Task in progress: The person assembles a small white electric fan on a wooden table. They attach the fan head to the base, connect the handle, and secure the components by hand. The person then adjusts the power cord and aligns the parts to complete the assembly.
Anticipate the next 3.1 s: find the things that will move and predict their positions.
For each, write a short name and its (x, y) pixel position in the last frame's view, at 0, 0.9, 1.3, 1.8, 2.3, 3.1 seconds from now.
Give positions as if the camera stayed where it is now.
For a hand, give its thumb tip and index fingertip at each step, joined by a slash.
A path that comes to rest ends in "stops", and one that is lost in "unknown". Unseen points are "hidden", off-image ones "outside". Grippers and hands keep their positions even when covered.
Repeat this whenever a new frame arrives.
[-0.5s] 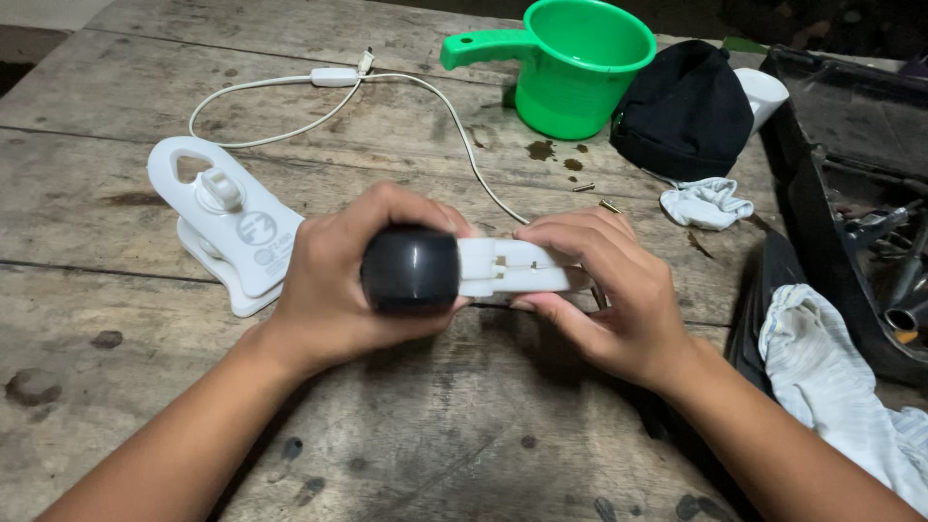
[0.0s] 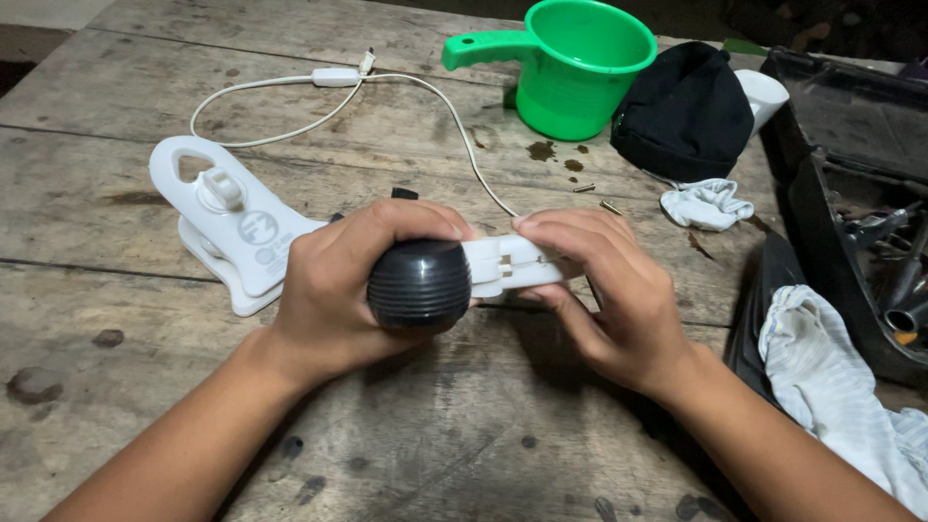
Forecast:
left hand: (463, 298)/(446, 234) (478, 313)/(452, 247) (485, 323)/(445, 243) (479, 320)/(446, 241) (467, 313)/(468, 239) (465, 309)/(480, 212)
right hand: (530, 290)/(532, 232) (525, 298)/(545, 235) (527, 310)/(536, 248) (525, 319)/(530, 244) (519, 316)/(529, 258) (518, 313)/(524, 257)

